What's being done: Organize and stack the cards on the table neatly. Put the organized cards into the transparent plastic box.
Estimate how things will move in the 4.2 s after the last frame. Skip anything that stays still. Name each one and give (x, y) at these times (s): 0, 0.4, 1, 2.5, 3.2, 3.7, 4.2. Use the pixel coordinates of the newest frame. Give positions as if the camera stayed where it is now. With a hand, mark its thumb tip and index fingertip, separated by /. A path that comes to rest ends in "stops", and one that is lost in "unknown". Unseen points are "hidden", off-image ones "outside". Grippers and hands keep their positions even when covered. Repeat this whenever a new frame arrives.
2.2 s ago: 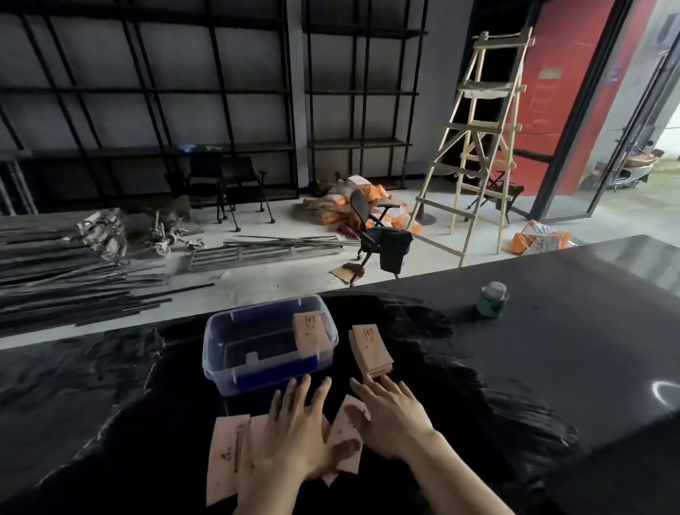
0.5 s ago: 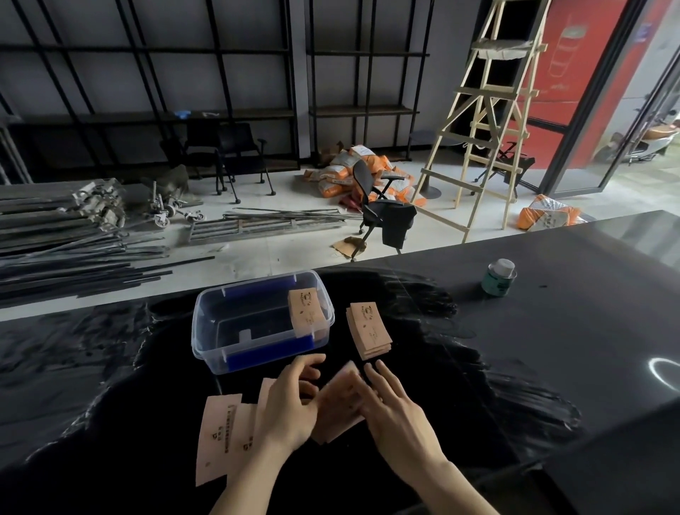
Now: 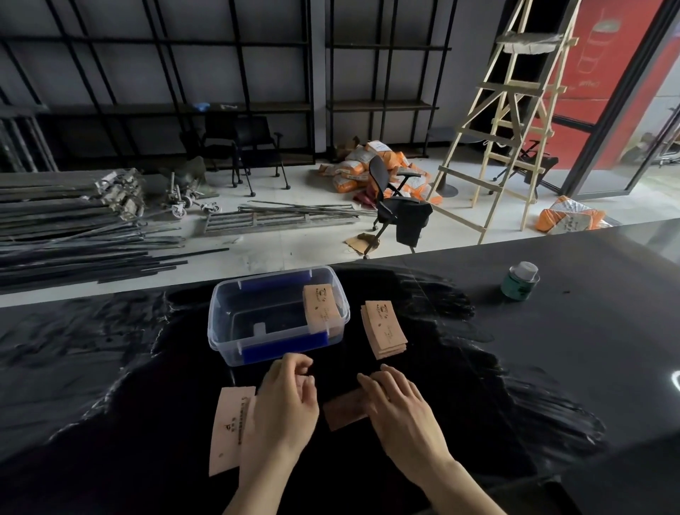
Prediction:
bunch of tan printed cards: (346, 409) (335, 409) (324, 410) (295, 414) (316, 391) (357, 361) (388, 315)
tan printed card: (229, 429) (229, 429) (229, 429) (263, 384) hidden hidden hidden
left hand: (316, 374)/(314, 361) (303, 397)/(297, 352) (286, 382)/(286, 367) (255, 393)/(258, 367) (310, 401)/(313, 380) (350, 366)/(347, 356) (384, 317)/(372, 315)
right hand: (366, 411)/(360, 375) (358, 413)/(350, 375) (348, 416)/(343, 375) (317, 426)/(320, 376) (314, 407)/(321, 349) (362, 359)/(370, 345) (396, 311)/(392, 302)

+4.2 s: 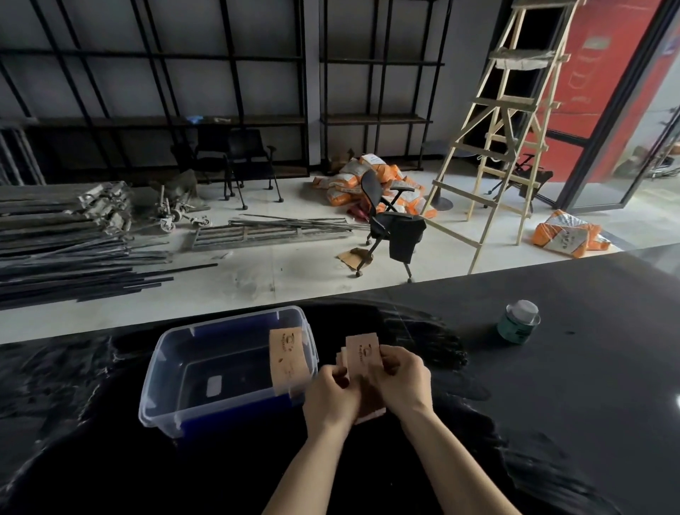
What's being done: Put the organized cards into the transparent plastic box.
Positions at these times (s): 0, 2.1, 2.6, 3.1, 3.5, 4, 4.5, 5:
bunch of tan printed cards: (363, 372) (268, 446) (231, 480) (209, 495) (213, 490) (211, 489) (213, 483) (188, 423)
right hand: (374, 365)/(370, 353) outside (287, 435)/(240, 466) (261, 436)/(248, 444) (262, 438)/(245, 462) (261, 438)/(244, 462) (246, 429)/(248, 429) (203, 422)/(213, 396)

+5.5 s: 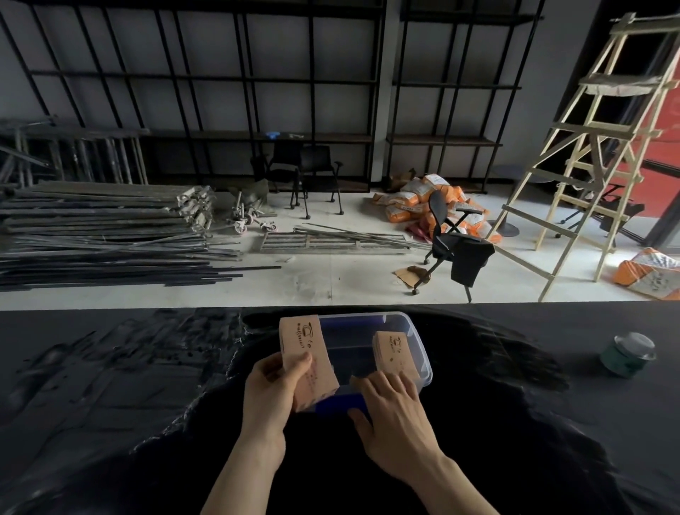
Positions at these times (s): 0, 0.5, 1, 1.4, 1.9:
clear plastic box with blue latches: (359, 359) (351, 385) stops
bunch of tan printed cards: (308, 361) (350, 371) (364, 385) stops
left hand: (311, 354)/(298, 353) (355, 362)/(335, 367) (371, 383)/(338, 374) (370, 379)/(350, 384) (356, 358)/(338, 357)
right hand: (349, 406)/(350, 372) (443, 378)/(456, 349) (447, 409)/(461, 377) stops

